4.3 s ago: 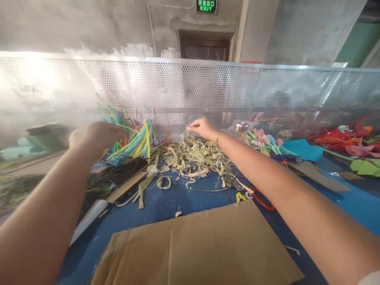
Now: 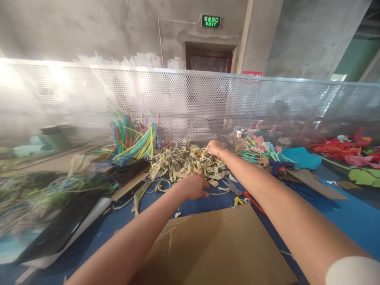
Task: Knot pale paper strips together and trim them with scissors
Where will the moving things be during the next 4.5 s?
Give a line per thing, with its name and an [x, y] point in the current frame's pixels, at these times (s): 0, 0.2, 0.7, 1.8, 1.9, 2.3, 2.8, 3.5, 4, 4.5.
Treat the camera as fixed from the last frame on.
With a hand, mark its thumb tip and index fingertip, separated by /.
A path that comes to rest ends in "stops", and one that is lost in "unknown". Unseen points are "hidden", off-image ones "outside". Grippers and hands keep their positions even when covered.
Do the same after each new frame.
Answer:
bunch of pale paper strips: hidden [206, 142] hidden [206, 185] [207, 184] [199, 194] [186, 185] [186, 186] [174, 182] [182, 184]
curled pale paper strip: hidden hidden hidden hidden hidden hidden hidden [202, 205] [195, 200] [190, 229]
left hand: [208, 196]/[210, 189] [207, 195]/[209, 188] [193, 186]/[191, 187] [204, 195]/[204, 202] [203, 195]/[202, 203] [203, 204]/[199, 212] [188, 189]/[193, 191] [186, 187]/[192, 188] [180, 184]/[183, 187] [183, 186]/[184, 194]
right hand: [208, 149]/[209, 150] [210, 131]/[210, 133] [212, 161]/[206, 160] [196, 195]/[201, 202] [196, 195]/[201, 198] [214, 144]/[214, 146] unknown

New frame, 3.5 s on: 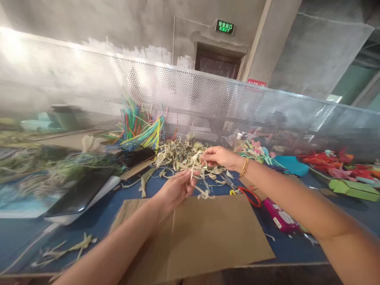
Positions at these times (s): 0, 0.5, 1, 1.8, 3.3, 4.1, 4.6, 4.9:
bunch of pale paper strips: [192, 172] [182, 167] [189, 169] [189, 163] [200, 151] [167, 161] [163, 159] [163, 158]
curled pale paper strip: [203, 190] [197, 186] [192, 209] stops
left hand: [192, 172]/[197, 174] [187, 169]/[190, 172] [190, 171]/[190, 178] [187, 168]/[185, 176] [202, 161]/[200, 167] [174, 162]/[176, 160] [177, 161]/[177, 161] [180, 159]/[177, 159]
right hand: [202, 157]/[203, 161] [204, 162]/[203, 155] [211, 133]/[210, 136] [201, 144]/[200, 147] [202, 162]/[205, 164] [210, 160]/[211, 161] [209, 162]/[211, 163] [215, 145]/[215, 146]

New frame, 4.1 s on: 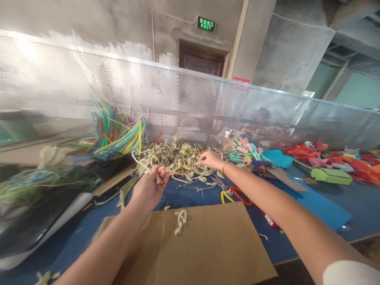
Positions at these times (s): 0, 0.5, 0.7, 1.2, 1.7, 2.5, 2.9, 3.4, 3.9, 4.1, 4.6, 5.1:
bunch of pale paper strips: [148, 169] [143, 168] [143, 166] [151, 166] [166, 165] [181, 175] [145, 166] [148, 165] [158, 165] [164, 166] [163, 167] [138, 171]
left hand: [158, 170]/[159, 168] [161, 168]/[161, 168] [163, 166]/[160, 166] [165, 166]/[172, 168] [176, 173]/[175, 177] [186, 183]/[181, 191] [159, 169]/[159, 168] [162, 168]/[165, 167] [170, 167]/[179, 166] [174, 169]/[179, 175] [172, 171]/[171, 177] [150, 167]/[156, 165]
right hand: [199, 162]/[200, 163] [198, 164]/[200, 165] [202, 146]/[203, 148] [181, 169]/[186, 167] [169, 181]/[174, 182] [204, 158]/[201, 161] [204, 166]/[204, 165] [204, 149]/[205, 150] [178, 165]/[181, 165] [180, 158]/[184, 157] [199, 138]/[202, 137] [184, 201]/[182, 189]

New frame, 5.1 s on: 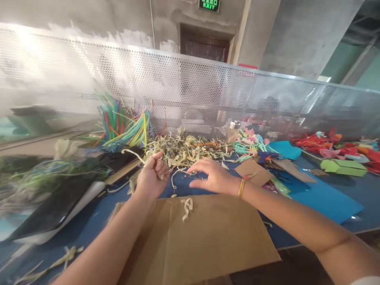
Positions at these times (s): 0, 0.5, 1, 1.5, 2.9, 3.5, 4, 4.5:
bunch of pale paper strips: [144, 162] [134, 160] [157, 166] [182, 177] [193, 150] [181, 160] [185, 160] [179, 158]
left hand: [155, 158]/[161, 156] [142, 152]/[147, 151] [166, 161]/[176, 160] [194, 179]/[201, 173] [195, 161]/[191, 165] [186, 162]/[183, 164] [189, 166]/[185, 167] [186, 163]/[180, 165]
right hand: [190, 190]/[187, 179] [178, 213]/[163, 211] [177, 174]/[172, 172] [188, 190]/[185, 192] [191, 157]/[194, 163] [189, 165]/[190, 165] [186, 171]/[189, 170] unknown

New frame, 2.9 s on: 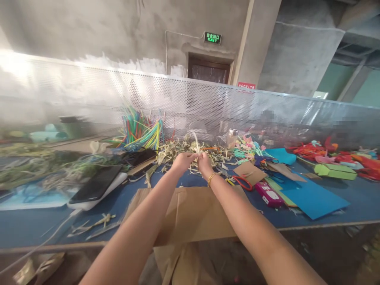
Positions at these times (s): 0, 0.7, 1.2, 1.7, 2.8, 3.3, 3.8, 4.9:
bunch of pale paper strips: [197, 149] [187, 156] [191, 157] [186, 155] [190, 155] [191, 157] [191, 156] [195, 154]
left hand: [198, 157]/[195, 160] [191, 158]/[189, 160] [193, 161]/[190, 162] [191, 158]/[187, 161] [191, 156]/[185, 160] [187, 154]/[185, 155] [186, 154]/[185, 155] [191, 159]/[186, 162]
right hand: [196, 154]/[197, 159] [194, 161]/[194, 162] [191, 165]/[194, 165] unknown

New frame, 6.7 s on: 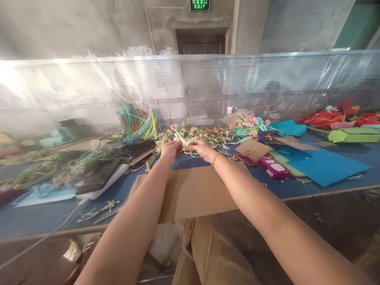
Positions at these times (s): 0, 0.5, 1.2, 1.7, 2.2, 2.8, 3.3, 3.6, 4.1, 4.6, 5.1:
bunch of pale paper strips: [183, 141] [186, 139] [183, 138] [177, 136] [183, 140] [208, 131] [191, 135] [183, 136] stops
left hand: [185, 141]/[181, 144] [186, 138]/[185, 142] [189, 144]/[185, 146] [182, 137]/[179, 140] [168, 134]/[167, 135] [152, 134]/[150, 135] [193, 143]/[190, 145] [190, 140]/[189, 143] [188, 140]/[184, 144] [184, 139]/[182, 141] [185, 139]/[182, 140]
right hand: [185, 147]/[188, 147] [187, 148]/[189, 148] [187, 148]/[191, 146] [188, 148]/[191, 147] [197, 146]/[198, 145] [210, 139]/[210, 138] [192, 139]/[194, 140] [187, 143]/[189, 146] [188, 141]/[188, 144] [190, 139]/[191, 140] [187, 142]/[188, 143]

